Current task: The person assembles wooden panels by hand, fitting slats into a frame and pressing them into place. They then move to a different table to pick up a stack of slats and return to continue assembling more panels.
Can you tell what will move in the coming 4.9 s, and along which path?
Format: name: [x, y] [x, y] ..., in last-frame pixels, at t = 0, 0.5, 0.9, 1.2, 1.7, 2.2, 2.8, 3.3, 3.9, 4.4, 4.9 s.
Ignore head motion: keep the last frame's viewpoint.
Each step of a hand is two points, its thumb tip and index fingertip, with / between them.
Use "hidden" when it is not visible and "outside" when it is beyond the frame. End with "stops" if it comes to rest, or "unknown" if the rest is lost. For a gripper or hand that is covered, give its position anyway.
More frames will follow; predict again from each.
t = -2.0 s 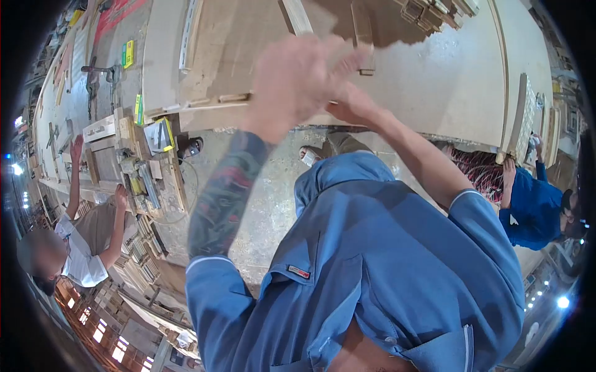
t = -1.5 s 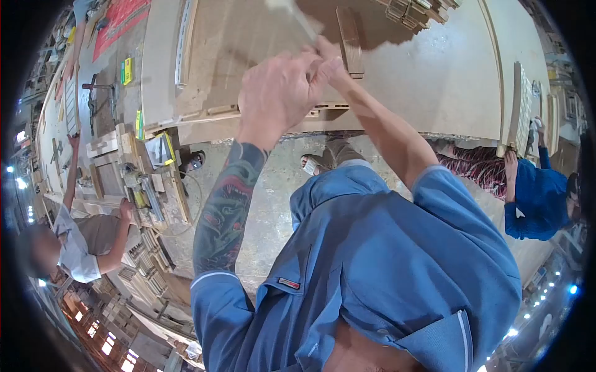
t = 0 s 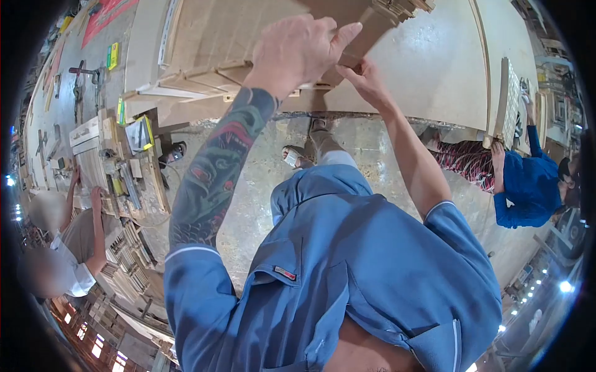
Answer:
slatted wooden panel: [223, 82] [222, 86] [254, 115] [229, 78] outside outside stops
brown wooden end slat: [365, 39] [336, 72] [303, 67] [268, 21] outside hidden hidden hidden hidden hidden hidden
bundle of wooden slats: hidden hidden outside outside outside outside outside outside outside [274, 19] [260, 23]
left hand: [352, 31]/[328, 34] [354, 23]/[329, 28] [155, 137]/[182, 119] [206, 103]/[221, 94] [173, 11]/[189, 7] [338, 63]/[335, 66] [442, 80]/[436, 73] [438, 74]/[433, 69] outside [271, 13]/[271, 15] [237, 30]/[220, 27]
right hand: [338, 67]/[337, 59] [330, 87]/[328, 80] [310, 48]/[295, 34] [317, 47]/[320, 29] [341, 86]/[348, 69] [441, 102]/[448, 96] [461, 87]/[469, 85] outside outside [286, 20]/[307, 20] [275, 25]/[293, 17]

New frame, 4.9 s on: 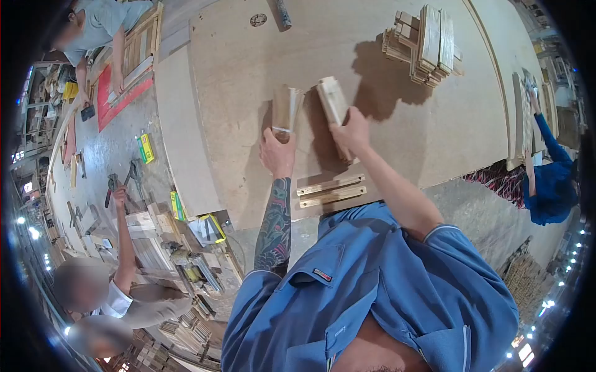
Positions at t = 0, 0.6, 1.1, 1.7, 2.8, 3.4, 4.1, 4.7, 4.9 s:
bundle of wooden slats: [309, 116] [315, 123] [311, 124] [322, 113] stops
stack of slotted rails: [522, 116] [522, 116] [522, 116] [466, 106] [480, 115] stops
white slotted rail: hidden hidden hidden hidden [307, 176] [249, 194] [340, 191] [333, 197] [333, 197]
brown wooden slat: hidden hidden hidden hidden hidden [289, 121] [289, 121] [290, 129] [297, 148]
left hand: [294, 135]/[273, 131] [294, 133]/[277, 132] [273, 140]/[260, 141] [390, 140]/[379, 126] [324, 225]/[304, 210] [252, 198]/[246, 187] [320, 204]/[322, 191] [278, 93]/[278, 86] [298, 136]/[298, 132]
right hand: [332, 127]/[345, 113] [341, 118]/[355, 112] [359, 107]/[374, 105] [474, 151]/[486, 148] [444, 191]/[445, 181] [365, 208]/[368, 183] [365, 193]/[359, 180] [346, 149]/[344, 142] [337, 159]/[338, 151]

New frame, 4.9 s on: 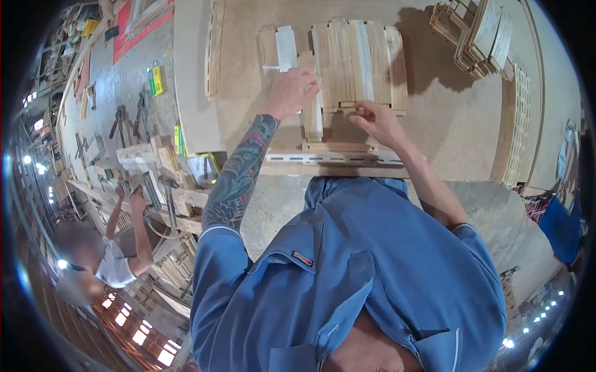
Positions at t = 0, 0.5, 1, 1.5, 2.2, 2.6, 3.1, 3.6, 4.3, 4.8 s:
brown slat with tape: [268, 56] [268, 56] [264, 74] [255, 142] hidden hidden hidden hidden [241, 194] [241, 194]
white wooden slat: [286, 48] [286, 48] [286, 48] [286, 48] [286, 48] [274, 59] [307, 104] [299, 179] hidden hidden
brown wooden slat: [311, 100] [304, 101] [293, 102] stops
left hand: [315, 87]/[316, 83] [261, 123]/[261, 117] [282, 98]/[257, 93] [218, 156]/[215, 148] [283, 182]/[273, 164] [285, 187]/[271, 167] [222, 192]/[226, 157] [261, 200]/[258, 151] [306, 200]/[303, 170] [316, 192]/[305, 168]
right hand: [353, 121]/[356, 114] [305, 128]/[326, 114] [298, 127]/[326, 116] [263, 154]/[268, 147] [274, 172]/[268, 154] [271, 100]/[275, 81] [293, 155]/[290, 144] [294, 169]/[294, 161] [294, 174]/[290, 159] [312, 137]/[319, 121]

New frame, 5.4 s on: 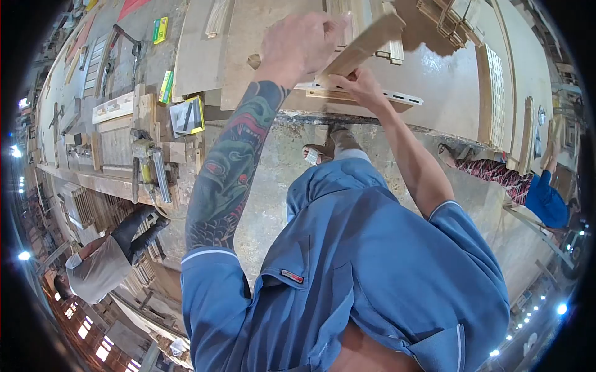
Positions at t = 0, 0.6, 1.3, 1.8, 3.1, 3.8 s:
tan wooden slat: [336, 14] [336, 14] [323, 29] [367, 71] hidden hidden
tan wooden slat: hidden [350, 20] [350, 20] [350, 20] [394, 65] hidden
left hand: [350, 21]/[327, 30] [403, 34]/[373, 23] [394, 37]/[365, 25] [372, 14]/[354, 12] [406, 36]/[372, 34] [436, 58]/[408, 53]
right hand: [334, 74]/[332, 71] [330, 86]/[327, 73] [325, 50]/[333, 49] [355, 84]/[351, 75] [378, 83]/[376, 72] [377, 61]/[381, 54]

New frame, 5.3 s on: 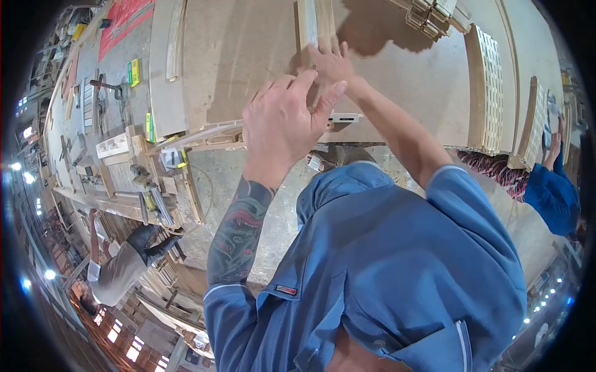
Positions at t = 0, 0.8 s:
pale streaked wooden slat: [308, 26] [360, 79]
right hand: [305, 71]/[303, 50] [333, 117]/[334, 108]

